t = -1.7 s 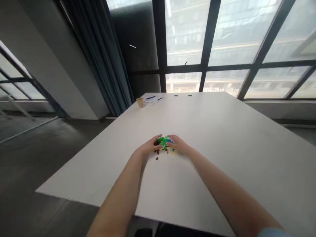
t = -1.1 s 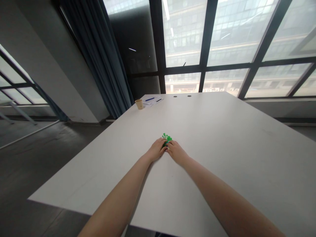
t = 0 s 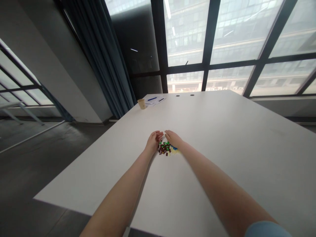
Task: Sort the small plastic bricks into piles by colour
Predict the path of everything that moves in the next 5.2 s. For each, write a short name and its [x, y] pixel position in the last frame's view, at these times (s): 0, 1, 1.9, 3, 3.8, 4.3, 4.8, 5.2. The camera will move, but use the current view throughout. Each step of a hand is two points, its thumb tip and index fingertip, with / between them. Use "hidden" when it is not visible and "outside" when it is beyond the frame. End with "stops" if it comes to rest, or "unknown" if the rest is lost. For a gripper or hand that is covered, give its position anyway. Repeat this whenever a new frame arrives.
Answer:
pile of small multicoloured plastic bricks: [166, 147] [172, 148] [167, 150] [171, 149] [171, 151] [168, 150] [171, 150] [174, 150]
left hand: [156, 131]/[159, 132] [170, 149]/[168, 138] [158, 134]/[158, 129] [169, 142]/[171, 143] [154, 135]/[155, 134] [143, 140]/[152, 134] [167, 162]/[168, 147] [170, 154]/[172, 153]
right hand: [166, 134]/[163, 134] [174, 157]/[178, 139] [170, 151]/[173, 140] [168, 157]/[166, 147] [182, 141]/[180, 140] [168, 157]/[162, 154] [179, 154]/[180, 150] [179, 156]/[178, 153]

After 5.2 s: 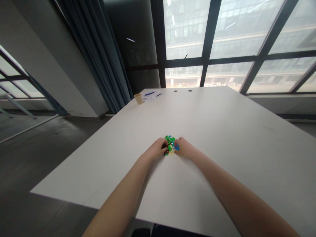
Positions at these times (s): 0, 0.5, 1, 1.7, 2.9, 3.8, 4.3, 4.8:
left hand: [166, 149]/[168, 148] [164, 141]/[168, 139] [170, 148]/[173, 142] [158, 141]/[166, 137] [160, 153]/[162, 146] [162, 144]/[168, 140] [157, 156]/[158, 144] [157, 146]/[163, 145]
right hand: [176, 151]/[175, 148] [172, 144]/[169, 137] [171, 146]/[167, 145] [171, 145]/[165, 139] [177, 154]/[174, 148] [176, 142]/[171, 138] [169, 155]/[167, 143] [172, 146]/[169, 145]

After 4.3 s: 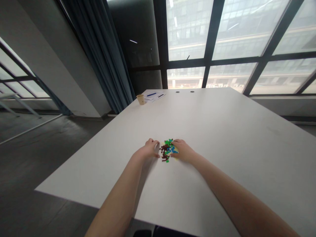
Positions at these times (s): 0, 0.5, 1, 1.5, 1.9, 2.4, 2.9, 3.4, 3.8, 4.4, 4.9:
pile of small multicoloured plastic bricks: [168, 150] [167, 149] [171, 148] [173, 148] [173, 149] [169, 148] [174, 147] [177, 146] stops
left hand: [158, 157]/[160, 145] [159, 147]/[165, 145] [165, 151]/[163, 141] [168, 154]/[169, 147] [167, 147]/[169, 147] [162, 164]/[161, 140] [175, 149]/[174, 136] [217, 182]/[205, 161] [236, 207]/[220, 179] [189, 149]/[190, 147] [193, 140]/[193, 141]
right hand: [171, 156]/[169, 144] [174, 147]/[171, 146] [176, 146]/[176, 145] [184, 163]/[187, 146] [181, 160]/[180, 152] [174, 157]/[174, 137] [170, 155]/[171, 137] [223, 179]/[220, 162] [234, 205]/[230, 180] [219, 144]/[217, 148] [214, 143]/[213, 148]

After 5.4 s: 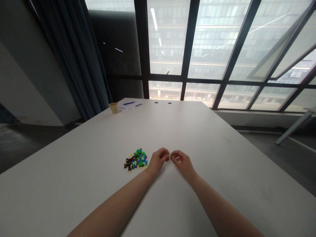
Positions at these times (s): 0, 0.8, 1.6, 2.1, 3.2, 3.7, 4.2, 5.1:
small green brick: [170, 155] [174, 148] [169, 149] stops
small blue brick: hidden hidden hidden hidden hidden hidden [159, 156] [171, 161]
left hand: [170, 156]/[169, 155] [160, 148]/[163, 147] [143, 158]/[149, 158] [149, 156]/[151, 158] [146, 158]/[149, 158] [146, 159]/[149, 160] [158, 157]/[158, 157] [163, 162]/[163, 158]
right hand: [171, 157]/[171, 156] [174, 150]/[174, 149] [182, 155]/[180, 155] [182, 158]/[179, 158] [187, 148]/[186, 148] [194, 146]/[191, 144] [183, 155]/[180, 153] [172, 164]/[171, 162]

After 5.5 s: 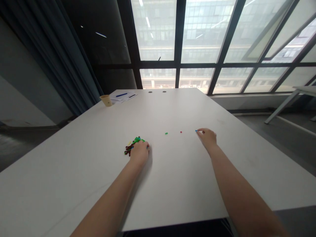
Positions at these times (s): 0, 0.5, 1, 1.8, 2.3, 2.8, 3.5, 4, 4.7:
left hand: [148, 150]/[149, 148] [147, 146]/[150, 147] [167, 145]/[165, 143] [166, 144]/[163, 144] [158, 142]/[158, 141] [145, 143]/[146, 141] [148, 147]/[149, 148] [164, 145]/[165, 144] [162, 143]/[162, 142]
right hand: [197, 130]/[197, 130] [198, 129]/[198, 128] [179, 134]/[176, 133] [170, 144]/[169, 141] [170, 140]/[170, 140] [170, 140]/[169, 141] [174, 140]/[169, 140] [177, 138]/[172, 137] [172, 142]/[167, 141]

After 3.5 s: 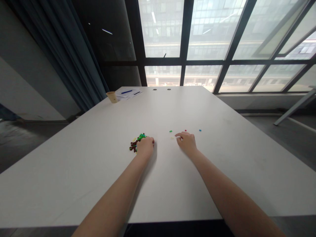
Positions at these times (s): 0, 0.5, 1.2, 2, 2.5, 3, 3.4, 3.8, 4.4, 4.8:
small blue brick: hidden [170, 142] [169, 140] [169, 141] [170, 140] [201, 132] stops
left hand: [153, 144]/[154, 145] [170, 142]/[171, 142] [168, 141]/[169, 140] [169, 141]/[169, 141] [169, 142]/[169, 140] [148, 143]/[150, 142] [149, 143]/[150, 145] [149, 143]/[151, 145] [146, 144]/[151, 143] [148, 143]/[152, 140]
right hand: [179, 138]/[175, 137] [184, 136]/[178, 134] [178, 139]/[173, 138] [174, 141]/[172, 141] [174, 140]/[173, 141] [202, 133]/[202, 133] [206, 129]/[205, 129] [204, 135]/[201, 133] [202, 132]/[198, 130] [196, 133]/[193, 131]

